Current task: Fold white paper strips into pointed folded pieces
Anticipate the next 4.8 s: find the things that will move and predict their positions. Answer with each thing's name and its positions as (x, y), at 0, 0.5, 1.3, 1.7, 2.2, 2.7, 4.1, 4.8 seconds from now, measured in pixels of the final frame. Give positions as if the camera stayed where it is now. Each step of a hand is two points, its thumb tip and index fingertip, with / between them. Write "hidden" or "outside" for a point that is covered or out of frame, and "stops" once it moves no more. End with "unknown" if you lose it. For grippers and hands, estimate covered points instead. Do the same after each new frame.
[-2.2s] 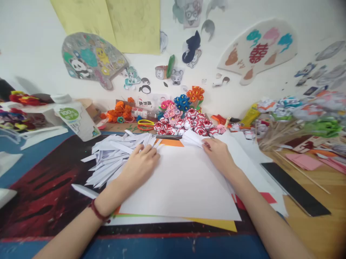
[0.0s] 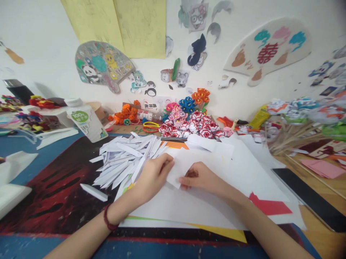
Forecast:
small white paper strip: (177, 173) (177, 168) (181, 164) (182, 163) (186, 158) (184, 163) (178, 187) (178, 185)
left hand: (171, 163)/(173, 167) (172, 168)/(173, 165) (172, 167)/(176, 156) (171, 165)/(176, 151) (173, 172)/(188, 160) (177, 168)/(182, 156) (181, 165)/(179, 169) (179, 164)/(177, 167)
right hand: (178, 181)/(182, 187) (181, 168)/(179, 180) (183, 164)/(184, 173) (183, 163)/(184, 172) (185, 162)/(178, 166) (189, 157)/(182, 168) (184, 167)/(185, 182) (183, 168)/(185, 179)

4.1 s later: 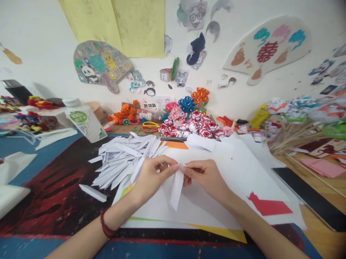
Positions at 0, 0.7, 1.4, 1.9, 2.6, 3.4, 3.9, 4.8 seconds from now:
small white paper strip: (177, 187) (177, 186) (175, 188) (179, 192) (184, 189) (193, 168) (190, 161) (181, 169)
left hand: (180, 165)/(178, 169) (178, 164)/(177, 167) (176, 165)/(175, 168) (180, 167)/(178, 174) (183, 169)/(179, 178) (187, 176)/(185, 185) (184, 169)/(180, 183) (172, 162)/(172, 169)
right hand: (183, 167)/(184, 182) (182, 168)/(184, 180) (180, 171)/(182, 179) (182, 169)/(187, 180) (186, 163)/(190, 175) (201, 150)/(202, 159) (198, 151)/(191, 159) (182, 166)/(186, 175)

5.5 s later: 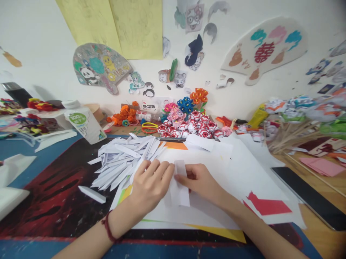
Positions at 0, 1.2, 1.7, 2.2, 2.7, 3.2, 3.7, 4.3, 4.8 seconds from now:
small white paper strip: (181, 184) (185, 183) (185, 183) (187, 185) (187, 186) (189, 189) (189, 191) (189, 191) (190, 187)
left hand: (169, 169)/(171, 169) (178, 166)/(173, 173) (177, 165)/(174, 173) (176, 164)/(175, 171) (178, 165)/(176, 170) (177, 166)/(176, 169) (178, 167)/(176, 173) (177, 169)/(176, 178) (177, 170)/(176, 180)
right hand: (175, 176)/(178, 182) (178, 174)/(191, 183) (178, 171)/(196, 180) (180, 171)/(193, 182) (179, 172)/(196, 181) (180, 174)/(196, 182) (180, 176)/(199, 183) (180, 177)/(197, 185) (182, 172)/(195, 183)

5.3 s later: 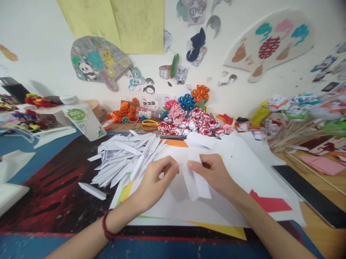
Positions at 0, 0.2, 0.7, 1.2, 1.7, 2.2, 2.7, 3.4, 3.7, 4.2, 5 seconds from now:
small white paper strip: (195, 177) (192, 183) (190, 187) (201, 169) (190, 174) (189, 155) (185, 148) (178, 150) (184, 149) (186, 152) (187, 151)
left hand: (178, 165)/(176, 176) (177, 162)/(175, 170) (177, 165)/(176, 172) (179, 169)/(177, 175) (174, 159)/(172, 163) (177, 162)/(173, 166) (177, 167)/(174, 163) (171, 166)/(177, 167) (174, 164)/(172, 156) (183, 174)/(178, 158) (181, 166)/(173, 172)
right hand: (189, 161)/(198, 174) (183, 168)/(195, 179) (181, 172)/(197, 182) (195, 154)/(207, 168) (190, 156)/(190, 167) (183, 164)/(184, 176) (186, 159)/(192, 169) (185, 162)/(186, 171) (183, 165)/(183, 171) (182, 165)/(187, 174) (181, 169)/(183, 172)

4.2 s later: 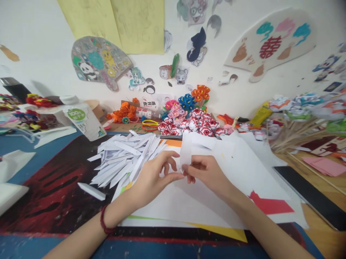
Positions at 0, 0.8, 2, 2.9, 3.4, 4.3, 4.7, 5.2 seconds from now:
left hand: (182, 175)/(177, 158) (180, 166)/(173, 173) (180, 166)/(174, 174) (178, 166)/(174, 178) (176, 164)/(174, 177) (184, 172)/(179, 180) (182, 169)/(177, 183) (179, 167)/(176, 178)

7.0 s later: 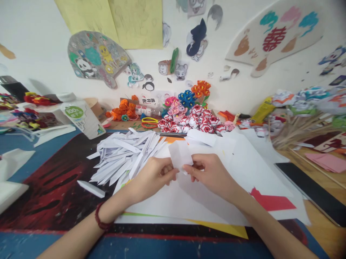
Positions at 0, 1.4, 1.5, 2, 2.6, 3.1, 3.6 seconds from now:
small white paper strip: (181, 156) (180, 152) (179, 152) (171, 145) (184, 161) (182, 169) (181, 175)
left hand: (177, 170)/(176, 177) (178, 167)/(173, 176) (178, 166)/(173, 175) (172, 159)/(167, 169) (182, 175)/(177, 185) (172, 156)/(172, 166) (167, 161)/(169, 161)
right hand: (185, 166)/(189, 176) (181, 171)/(183, 176) (181, 170)/(185, 177) (183, 167)/(185, 172) (185, 159)/(180, 164) (179, 168)/(178, 172) (177, 168)/(178, 174)

